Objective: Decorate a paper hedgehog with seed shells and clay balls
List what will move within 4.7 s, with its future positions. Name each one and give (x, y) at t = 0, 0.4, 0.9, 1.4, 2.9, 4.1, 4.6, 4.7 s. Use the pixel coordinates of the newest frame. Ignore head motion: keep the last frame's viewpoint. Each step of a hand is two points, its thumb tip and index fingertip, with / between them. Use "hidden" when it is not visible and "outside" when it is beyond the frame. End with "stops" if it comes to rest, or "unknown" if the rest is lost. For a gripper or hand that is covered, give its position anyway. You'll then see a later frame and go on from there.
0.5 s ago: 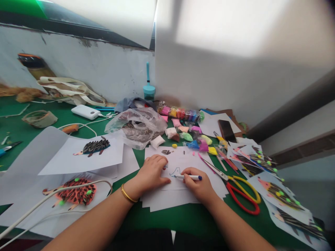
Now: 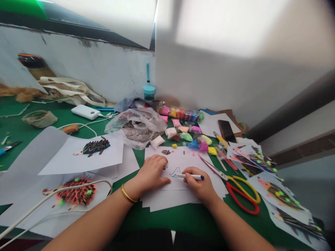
white marker with blue end: (190, 176) (187, 178) (188, 177) (188, 177) (202, 169) (200, 178) (207, 174) (199, 172)
right hand: (186, 175)/(182, 176) (183, 176)/(180, 177) (185, 176)/(181, 177) (185, 175)/(181, 176) (198, 167)/(195, 164) (195, 175)/(191, 177) (202, 169)/(198, 172) (194, 170)/(191, 170)

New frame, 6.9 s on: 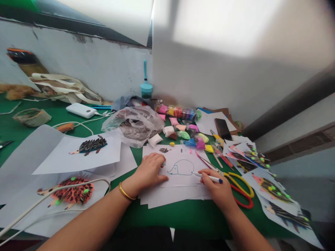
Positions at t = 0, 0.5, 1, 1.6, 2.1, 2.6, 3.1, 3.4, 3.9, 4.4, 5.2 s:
white marker with blue end: (208, 177) (207, 177) (209, 174) (209, 173) (210, 169) (201, 176) (195, 177) (194, 177) (194, 182) stops
right hand: (202, 173)/(199, 174) (203, 174)/(199, 175) (204, 171)/(201, 171) (205, 169)/(201, 170) (206, 168)/(203, 163) (196, 173)/(192, 173) (191, 176)/(187, 175) (190, 175)/(186, 175) (190, 179)/(186, 180) stops

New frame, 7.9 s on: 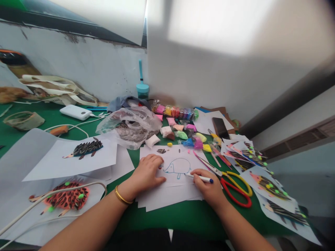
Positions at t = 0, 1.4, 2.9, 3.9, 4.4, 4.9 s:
white marker with blue end: (199, 178) (200, 179) (201, 177) (200, 154) (188, 163) (185, 164)
right hand: (195, 175)/(191, 175) (196, 175)/(192, 178) (197, 174)/(193, 175) (194, 154)/(193, 151) (185, 162)/(183, 163) (182, 163)/(180, 164)

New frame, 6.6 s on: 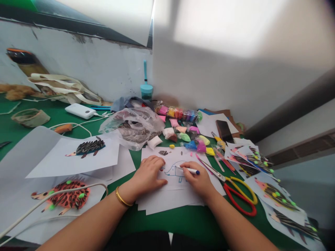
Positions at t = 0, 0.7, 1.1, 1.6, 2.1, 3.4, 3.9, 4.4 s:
white marker with blue end: (187, 169) (189, 170) (189, 171) (188, 174) (190, 173) (199, 160) (191, 159) (186, 160)
left hand: (164, 181)/(165, 168) (164, 181)/(165, 168) (164, 181)/(165, 168) (164, 180)/(165, 168) (164, 180)/(165, 168) (163, 163)/(163, 158) (164, 157)/(164, 155) (161, 157)/(161, 155)
right hand: (185, 168)/(181, 168) (186, 169)/(182, 169) (186, 170)/(182, 171) (187, 172)/(182, 173) (187, 173)/(183, 175) (195, 158)/(192, 155) (188, 158)/(186, 157) (184, 159)/(181, 160)

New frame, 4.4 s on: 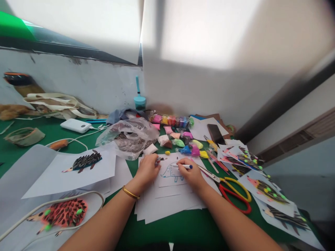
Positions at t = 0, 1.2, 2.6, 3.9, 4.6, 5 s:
white marker with blue end: (182, 166) (183, 167) (185, 170) (186, 172) (187, 173) (189, 172)
right hand: (180, 164)/(178, 166) (180, 166)/(178, 168) (183, 168)/(181, 171) (184, 170)/(182, 173) (184, 172)/(183, 175) (186, 171)/(185, 174)

